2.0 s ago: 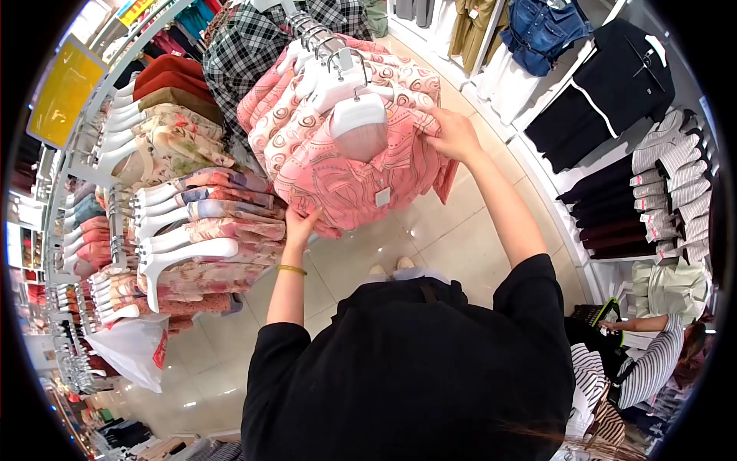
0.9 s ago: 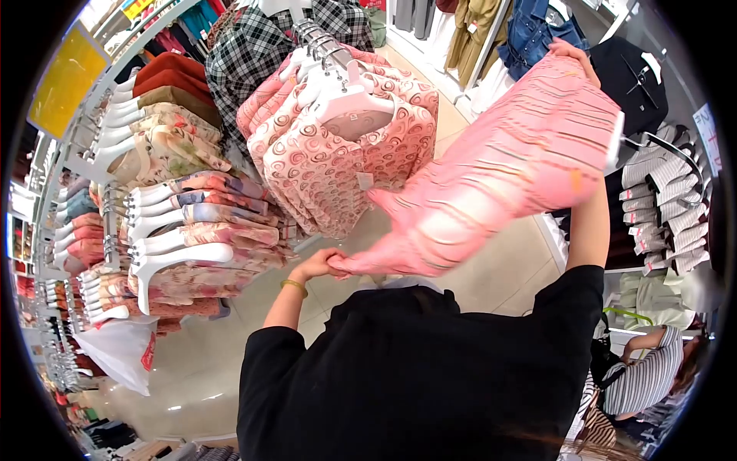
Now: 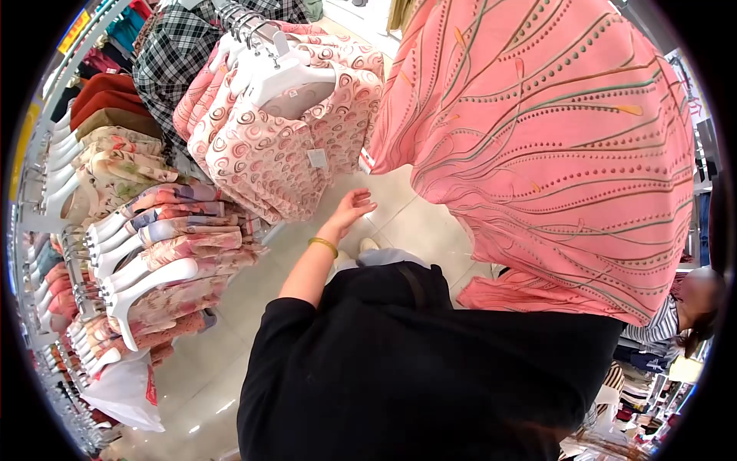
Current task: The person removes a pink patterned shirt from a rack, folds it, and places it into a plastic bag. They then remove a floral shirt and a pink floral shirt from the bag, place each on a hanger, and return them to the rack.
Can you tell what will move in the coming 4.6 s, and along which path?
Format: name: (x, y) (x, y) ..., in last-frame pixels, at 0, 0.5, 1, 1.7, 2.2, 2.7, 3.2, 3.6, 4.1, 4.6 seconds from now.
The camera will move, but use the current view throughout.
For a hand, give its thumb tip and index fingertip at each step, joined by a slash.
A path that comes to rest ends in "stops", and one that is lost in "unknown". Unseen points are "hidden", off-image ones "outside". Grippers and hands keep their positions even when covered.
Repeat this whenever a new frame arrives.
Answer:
pink wavy-striped shirt on hanger: (547, 156) (533, 167) (491, 196) (409, 217) (445, 174) (519, 168) (460, 161) (467, 109) (480, 39) (407, 25)
left hand: (374, 207)/(369, 193) (373, 206)/(384, 206) (347, 208)/(343, 205) (432, 233)/(429, 192) (473, 254)/(474, 212) (395, 199)/(387, 201) (276, 210)/(268, 199) (219, 155)/(198, 139) (229, 79)/(235, 77) (261, 63)/(272, 64)
right hand: (533, 4)/outside (508, 8)/outside (479, 60)/(474, 58) (472, 137)/(453, 104) (494, 106)/(495, 93) (628, 34)/outside (521, 64)/(526, 31) (548, 39)/(549, 3) outside outside

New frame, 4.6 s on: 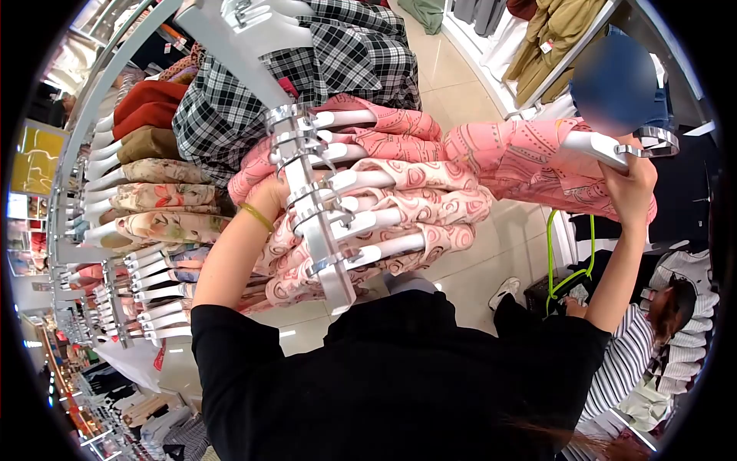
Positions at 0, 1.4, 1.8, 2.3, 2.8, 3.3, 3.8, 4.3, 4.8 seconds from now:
pink wavy-striped shirt on hanger: (536, 167) (348, 190) (300, 210) stops
blue floral shirt with green trim: hidden hidden hidden hidden hidden hidden (143, 340) (143, 340) (131, 348)
left hand: (340, 176)/(355, 170) (311, 228)/(321, 220) (340, 306)/(304, 247) (307, 317)/(280, 297) (270, 399)/(250, 382) (167, 394)/(160, 392) (149, 357)/(133, 359) (139, 356)/(135, 353) (132, 348)/(128, 340)
right hand: (608, 157)/(615, 138) (340, 203)/(329, 173) (369, 199)/(346, 167) (518, 216)/(531, 202) (221, 435)/(221, 437) (173, 404)/(171, 400) (153, 384)/(149, 380) (144, 391)/(142, 388) (143, 395)/(145, 394)

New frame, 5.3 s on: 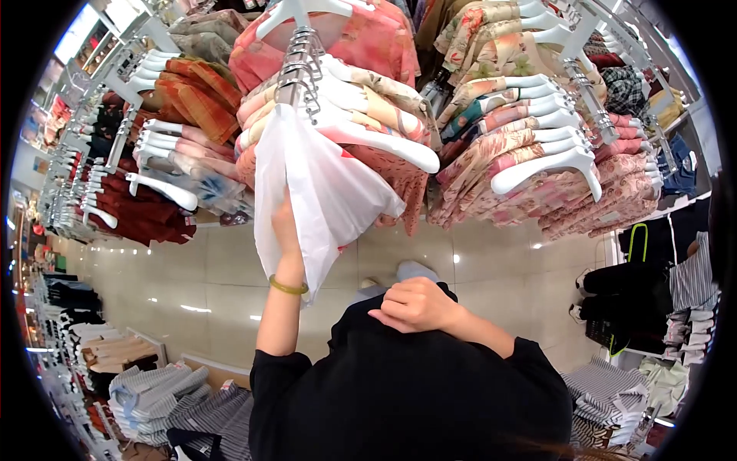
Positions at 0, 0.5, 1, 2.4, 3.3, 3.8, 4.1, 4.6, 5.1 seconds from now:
blue floral shirt with green trim: (276, 193) (244, 182) (336, 342) (464, 284) (574, 284) (589, 295) (582, 295) (558, 298) (570, 264)
left hand: (308, 198)/(303, 193) (175, 193)/(193, 186) (284, 442)/(302, 435) (496, 252)/(526, 272) (593, 294)/(590, 275) (603, 282)/(612, 272) (606, 283)/(619, 277) (596, 288)/(604, 295) (538, 250)/(546, 248)
right hand: (375, 313)/(399, 310) (369, 315)/(391, 314) (312, 314)/(314, 305) (542, 298)/(543, 279) (593, 290)/(602, 286) (612, 306)/(616, 291) (613, 295)/(611, 290) (579, 287)/(577, 278) (629, 265)/(625, 256)

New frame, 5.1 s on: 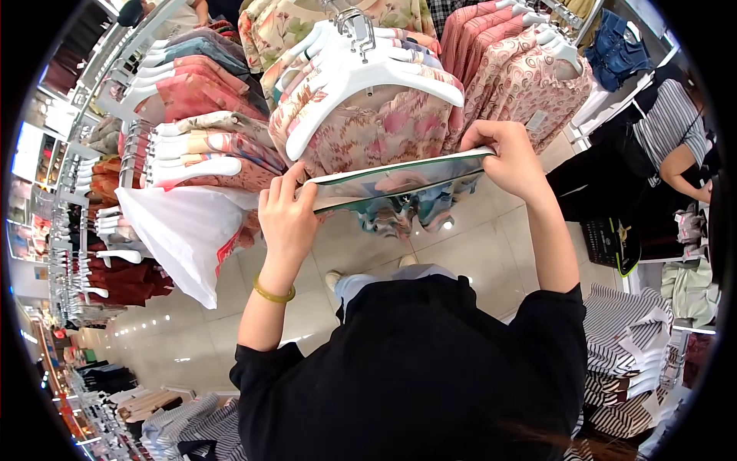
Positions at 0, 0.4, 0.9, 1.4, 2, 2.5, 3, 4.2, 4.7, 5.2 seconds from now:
blue floral shirt with green trim: (397, 196) (379, 200) (280, 255) (289, 257) (306, 209) (359, 225) (416, 212) (438, 225) (443, 239) (429, 229)
white plastic hanger: (366, 75) (366, 75) (363, 76) (365, 64) (470, 138) (441, 219) (488, 214) (359, 180) (345, 209) (390, 209)
left hand: (305, 200)/(312, 194) (289, 210)/(298, 183) (254, 237)/(246, 222) (228, 244)/(224, 222) (255, 205)/(254, 168) (393, 219)/(415, 192) (395, 186)/(396, 176) (329, 150)/(312, 146) (323, 169)/(299, 157) (321, 180)/(323, 173)
right hand: (491, 158)/(472, 150) (461, 188)/(454, 181) (412, 91)/(413, 71) (417, 88)/(421, 77) (492, 175)/(491, 175) (435, 243)/(443, 223) (498, 228)/(484, 215) (494, 249)/(500, 238) (487, 264)/(493, 253) (493, 239)/(496, 230)

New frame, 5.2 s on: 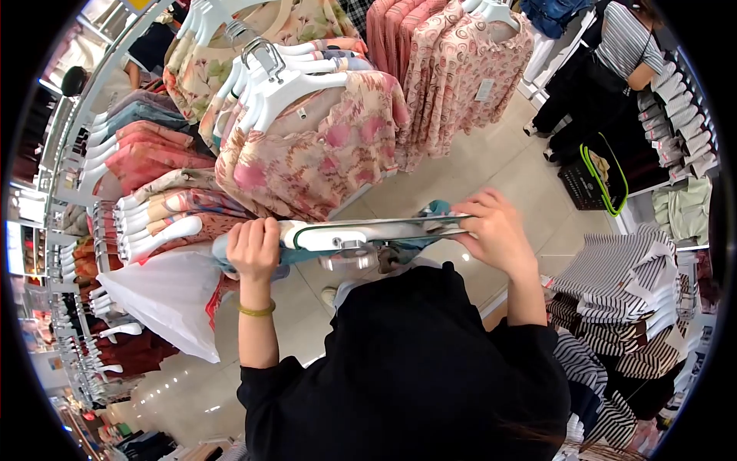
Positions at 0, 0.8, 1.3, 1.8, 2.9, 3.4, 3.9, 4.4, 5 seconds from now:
blue floral shirt with green trim: (386, 244) (370, 225) (354, 200) (334, 183) (352, 206) (354, 214) (351, 221) (354, 220) (342, 220)
white plastic hanger: (340, 237) (363, 189) (318, 118) (299, 112) stops
left hand: (270, 224)/(269, 217) (272, 233)/(272, 208) (255, 217)/(247, 205) (248, 209)/(244, 203) (350, 269)/(342, 261) (332, 299)/(327, 300) (315, 312)/(315, 310) (309, 309)/(309, 307) (307, 313)/(309, 313)
right hand: (458, 234)/(459, 224) (432, 197)/(440, 158) (394, 133)/(403, 111) (358, 120)/(367, 103) (399, 241)/(399, 230) (422, 274)/(431, 275) (433, 300)/(432, 302) (427, 322)/(430, 322) (412, 325)/(419, 323)

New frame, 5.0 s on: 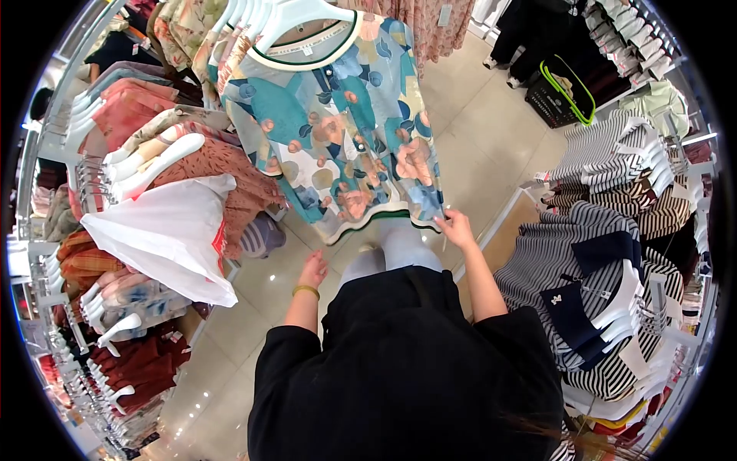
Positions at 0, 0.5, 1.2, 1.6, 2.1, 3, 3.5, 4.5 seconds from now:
blue floral shirt with green trim: (340, 133) (304, 80) (320, 80) (321, 63) (390, 11) outside (288, 24) (246, 74)
white plastic hanger: (297, 14) (297, 14) (295, 16) outside outside outside outside (257, 15)
left hand: (318, 250)/(320, 251) (312, 217)/(309, 220) (273, 50)/(257, 44) (240, 27)/(236, 27) (266, 19)/(244, 0) outside outside (219, 51)/(213, 55)
right hand: (435, 218)/(441, 217) (433, 173)/(431, 177) (317, 9)/outside outside outside outside outside outside

